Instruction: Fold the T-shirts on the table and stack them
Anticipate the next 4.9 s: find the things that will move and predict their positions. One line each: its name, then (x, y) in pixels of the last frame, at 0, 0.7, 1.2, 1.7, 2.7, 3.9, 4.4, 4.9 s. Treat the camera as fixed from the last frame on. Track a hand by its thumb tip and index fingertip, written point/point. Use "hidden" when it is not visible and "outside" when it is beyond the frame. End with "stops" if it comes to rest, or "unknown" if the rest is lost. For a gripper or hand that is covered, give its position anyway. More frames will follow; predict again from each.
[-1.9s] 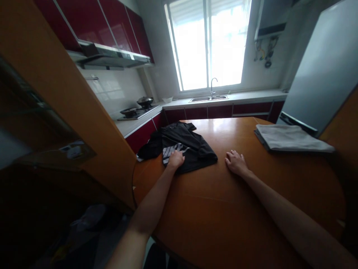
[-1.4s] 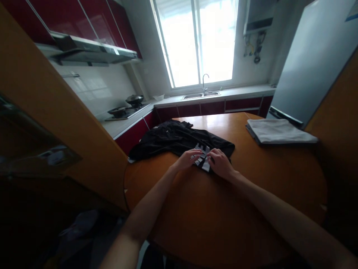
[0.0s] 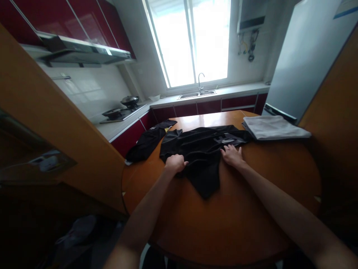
black Nike T-shirt: (201, 152) (201, 157) (203, 160) (204, 158) (205, 158) (208, 171) (206, 164) (206, 165)
left hand: (188, 163)/(182, 165) (181, 155)/(179, 154) (189, 154)/(187, 152) (185, 152)/(183, 148) (186, 153)/(183, 149) (182, 140)/(181, 135) (188, 136)/(191, 131) (177, 131)/(176, 129)
right hand: (222, 150)/(223, 149) (212, 159)/(212, 151) (224, 150)/(223, 146) (233, 149)/(235, 150) (251, 144)/(252, 141) (230, 140)/(229, 137) unknown

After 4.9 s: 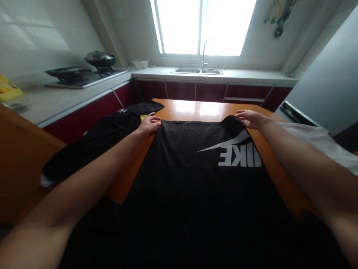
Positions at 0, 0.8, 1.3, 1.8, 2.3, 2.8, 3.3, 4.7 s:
black Nike T-shirt: (199, 187) (198, 182) (202, 176) (211, 207) (211, 205) (209, 192) (209, 191) (207, 186)
left hand: (161, 124)/(161, 120) (178, 122)/(175, 117) (184, 141)/(184, 128) outside/(206, 253) outside/(216, 225) (212, 238)/(213, 202) (209, 231)/(207, 196) unknown
right hand: (235, 117)/(234, 114) (225, 122)/(231, 119) (225, 140)/(223, 130) outside/(223, 234) (227, 232)/(222, 201) (225, 213)/(225, 189) (231, 211)/(232, 187) (230, 210)/(232, 187)

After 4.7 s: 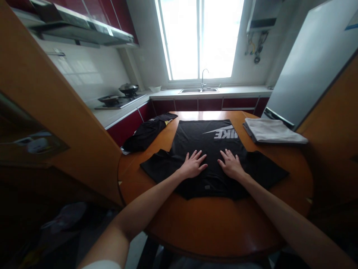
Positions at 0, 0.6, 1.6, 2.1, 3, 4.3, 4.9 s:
right hand: (219, 160)/(221, 151) (220, 158)/(222, 150) (265, 163)/(270, 159) (250, 149)/(246, 139) (228, 171)/(228, 158) (253, 140)/(247, 140) (242, 146)/(242, 150)

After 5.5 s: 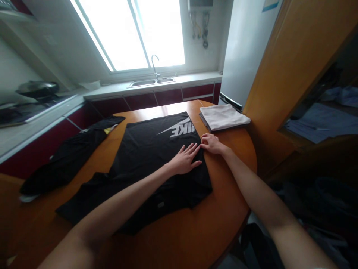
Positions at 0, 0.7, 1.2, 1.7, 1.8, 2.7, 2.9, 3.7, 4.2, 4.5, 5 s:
left hand: (201, 162)/(201, 147) (216, 183)/(215, 160) (207, 162)/(206, 150) (188, 147)/(188, 137) (181, 146)/(181, 137) (105, 164)/(106, 157) (101, 164)/(103, 158) (117, 163)/(121, 157) (120, 164)/(125, 157) stops
right hand: (199, 146)/(202, 146) (204, 135)/(203, 138) (199, 140)/(198, 138) (200, 138)/(199, 136) (198, 141)/(197, 137) (184, 161)/(182, 151) (184, 162)/(180, 153) (204, 173)/(201, 171) (218, 189)/(215, 192) (222, 189)/(218, 187) (211, 200)/(206, 178)

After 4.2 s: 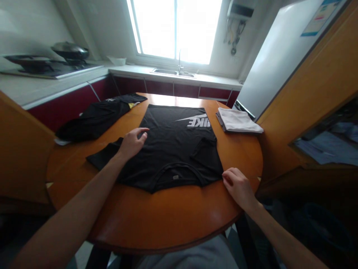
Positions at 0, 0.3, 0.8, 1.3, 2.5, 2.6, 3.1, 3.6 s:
left hand: (147, 134)/(150, 130) (147, 134)/(150, 130) (148, 134)/(151, 131) (148, 134)/(151, 131) (112, 144)/(106, 142) (110, 152)/(102, 150) (109, 157)/(104, 156) (148, 133)/(147, 134)
right hand: (226, 177)/(223, 179) (231, 177)/(226, 175) (219, 184)/(218, 165) (219, 180)/(218, 164) (200, 131)/(199, 129) (200, 135)/(198, 133) (198, 136)/(196, 134) (197, 137)/(194, 137)

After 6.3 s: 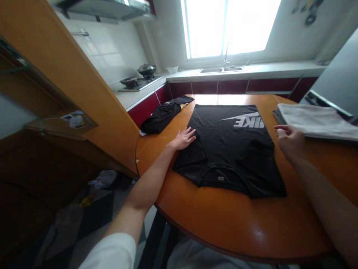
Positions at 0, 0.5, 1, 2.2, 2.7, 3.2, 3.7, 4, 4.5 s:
left hand: (196, 138)/(196, 131) (204, 146)/(206, 136) (206, 146)/(206, 137) (198, 158)/(202, 148) (196, 139)/(198, 133) (203, 142)/(201, 133) (208, 153)/(204, 138) (208, 153)/(204, 138) (206, 148)/(209, 137)
right hand: (279, 131)/(274, 129) (280, 129)/(274, 127) (277, 131)/(272, 129) (274, 133)/(268, 131) (272, 133)/(266, 131) (268, 132)/(262, 132) (239, 144)/(243, 134) (233, 151)/(238, 138) (243, 140)/(242, 132)

